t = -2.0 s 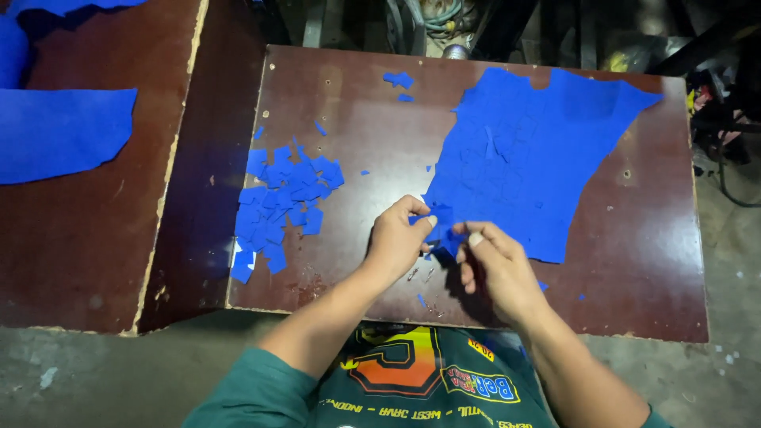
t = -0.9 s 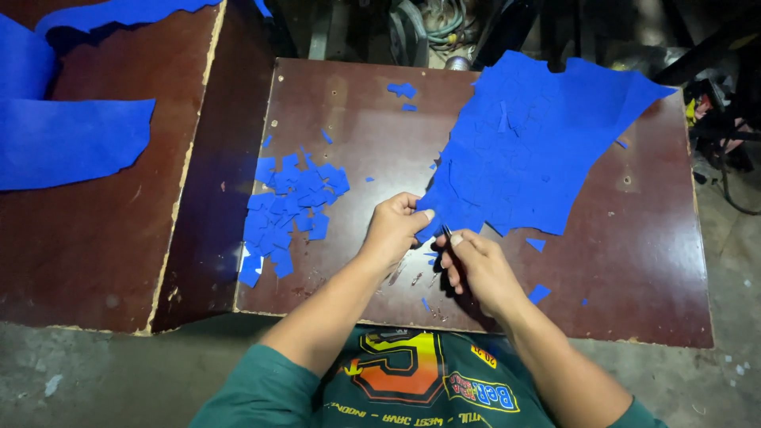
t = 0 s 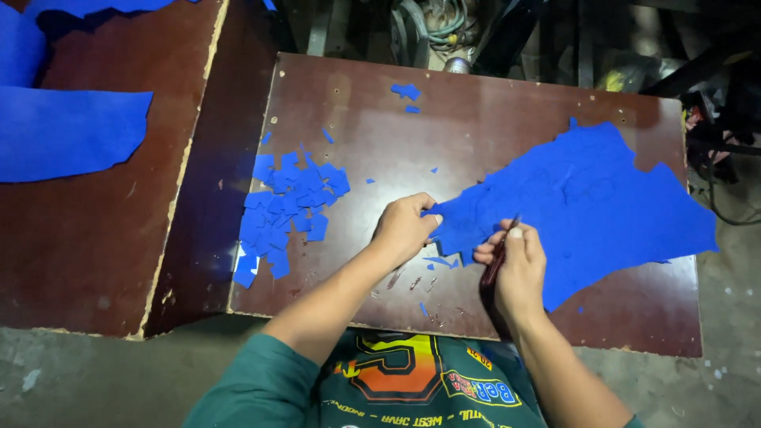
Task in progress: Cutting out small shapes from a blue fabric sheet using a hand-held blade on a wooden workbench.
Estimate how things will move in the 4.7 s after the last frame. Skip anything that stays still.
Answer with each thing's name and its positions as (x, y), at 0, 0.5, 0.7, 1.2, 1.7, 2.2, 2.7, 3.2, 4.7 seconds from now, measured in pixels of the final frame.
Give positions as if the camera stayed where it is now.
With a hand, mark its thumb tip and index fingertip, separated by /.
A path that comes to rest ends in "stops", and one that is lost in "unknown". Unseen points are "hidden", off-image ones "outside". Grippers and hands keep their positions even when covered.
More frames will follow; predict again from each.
blue fabric sheet with scored shapes: (577, 214) (571, 216) (571, 217) (569, 215) (568, 216) (564, 212) (565, 210) (559, 204) (549, 271)
dark thread snips: (499, 250) (450, 249) (448, 246) (450, 245) (449, 246) (447, 241) (445, 238) (471, 243) (444, 219)
left hand: (431, 222)/(441, 218) (430, 218)/(434, 215) (430, 219)/(433, 216) (435, 223)/(438, 221) (429, 229)/(431, 221) (429, 231)/(432, 223) (430, 233)/(433, 226) (423, 228)/(429, 220) (415, 197)/(417, 191)
right hand: (517, 230)/(502, 225) (449, 241)/(437, 252) (449, 240)/(435, 246) (449, 239)/(435, 247) (449, 240)/(436, 246) (447, 235)/(436, 244) (445, 232)/(437, 247) (472, 230)/(456, 242) (446, 214)/(432, 224)

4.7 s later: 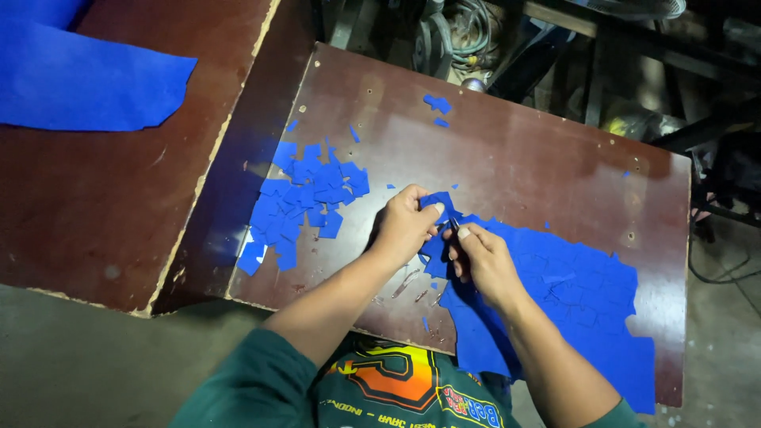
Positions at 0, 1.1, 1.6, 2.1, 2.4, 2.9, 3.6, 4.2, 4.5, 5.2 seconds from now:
left hand: (436, 209)/(437, 204) (435, 209)/(437, 208) (434, 206)/(434, 205) (435, 211)/(435, 208) (436, 210)/(435, 207) (435, 220)/(437, 210) (434, 225)/(439, 214) (441, 232)/(445, 212) (440, 220)/(435, 205) (436, 210)/(438, 207)

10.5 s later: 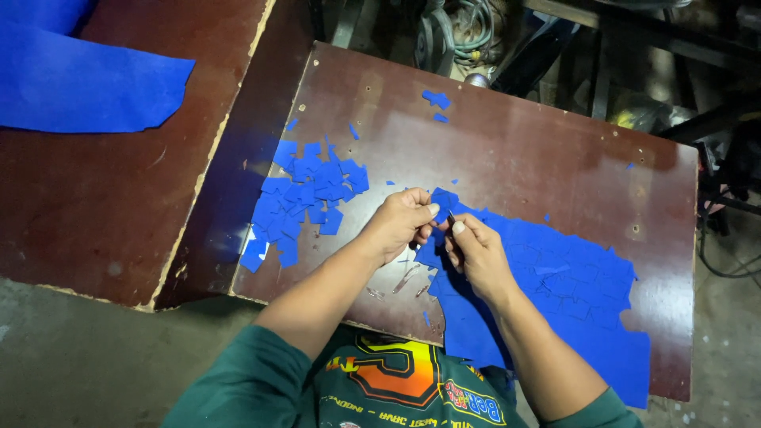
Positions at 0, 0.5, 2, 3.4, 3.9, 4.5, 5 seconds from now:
dark thread snips: (452, 228) (449, 228) (454, 226) (450, 222) (456, 221) (478, 219) (456, 227)
left hand: (436, 210)/(438, 210) (438, 208)/(436, 211) (435, 206)/(433, 202) (444, 213)/(442, 216) (441, 215)/(442, 214) (450, 216)/(449, 206) (433, 205)/(432, 203)
right hand: (456, 225)/(441, 229) (454, 225)/(439, 228) (458, 224)/(440, 217) (456, 222)/(441, 230) (460, 217)/(445, 225) (456, 221)/(459, 219) (460, 224)/(442, 216)

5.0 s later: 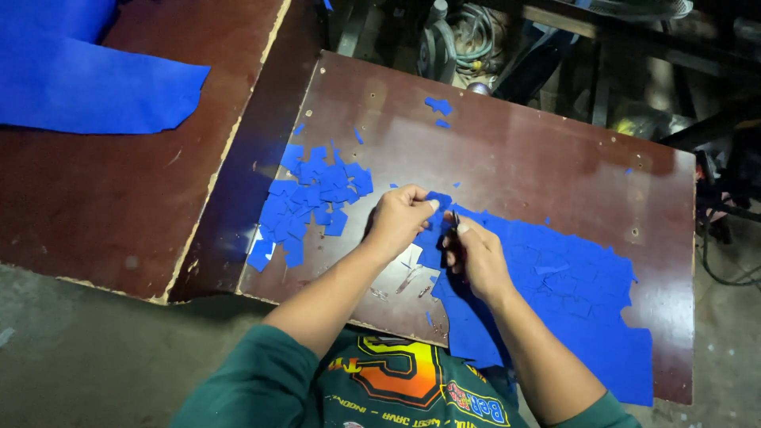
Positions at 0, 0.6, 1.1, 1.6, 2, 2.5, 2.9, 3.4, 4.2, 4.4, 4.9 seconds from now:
dark thread snips: (457, 229) (452, 226) (453, 225) (455, 223) (458, 221) (474, 217) (454, 227) (453, 226) (453, 225) (454, 224) (464, 230)
left hand: (434, 207)/(433, 206) (435, 208)/(435, 211) (440, 212)/(439, 215) (444, 217)/(442, 221) (442, 223)/(444, 222) (444, 225)/(443, 219) (433, 208)/(436, 209) (433, 209)/(437, 210) (438, 214)/(439, 216) (439, 216)/(441, 217) (425, 203)/(435, 198)
right hand: (461, 226)/(443, 219) (453, 223)/(441, 237) (455, 223)/(444, 238) (456, 223)/(448, 239) (462, 222)/(451, 232) (460, 219)/(459, 220) (455, 226)/(441, 227) (455, 225)/(442, 231) (454, 223)/(446, 237) (454, 223)/(447, 240) (467, 215)/(451, 220)

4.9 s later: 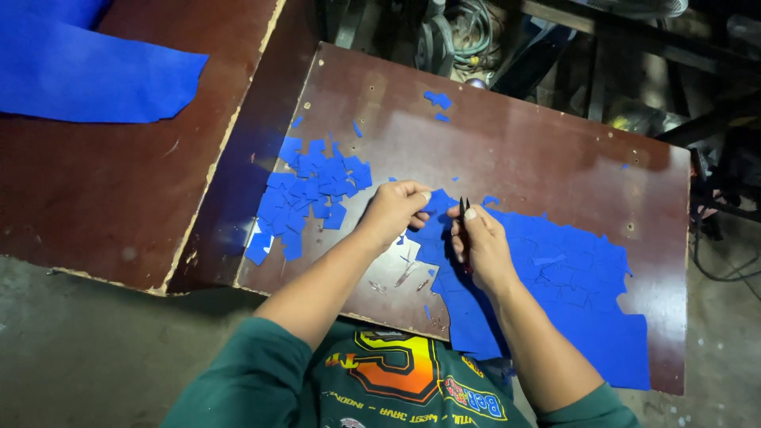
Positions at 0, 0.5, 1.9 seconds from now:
dark thread snips: (464, 225) (453, 224) (482, 221)
small blue fabric cutout: (438, 201) (422, 176) hidden
left hand: (425, 198)/(434, 193) (414, 183)/(413, 179) (321, 143)/(358, 131)
right hand: (467, 210)/(451, 215) (456, 216)/(441, 216) (487, 213)/(471, 210)

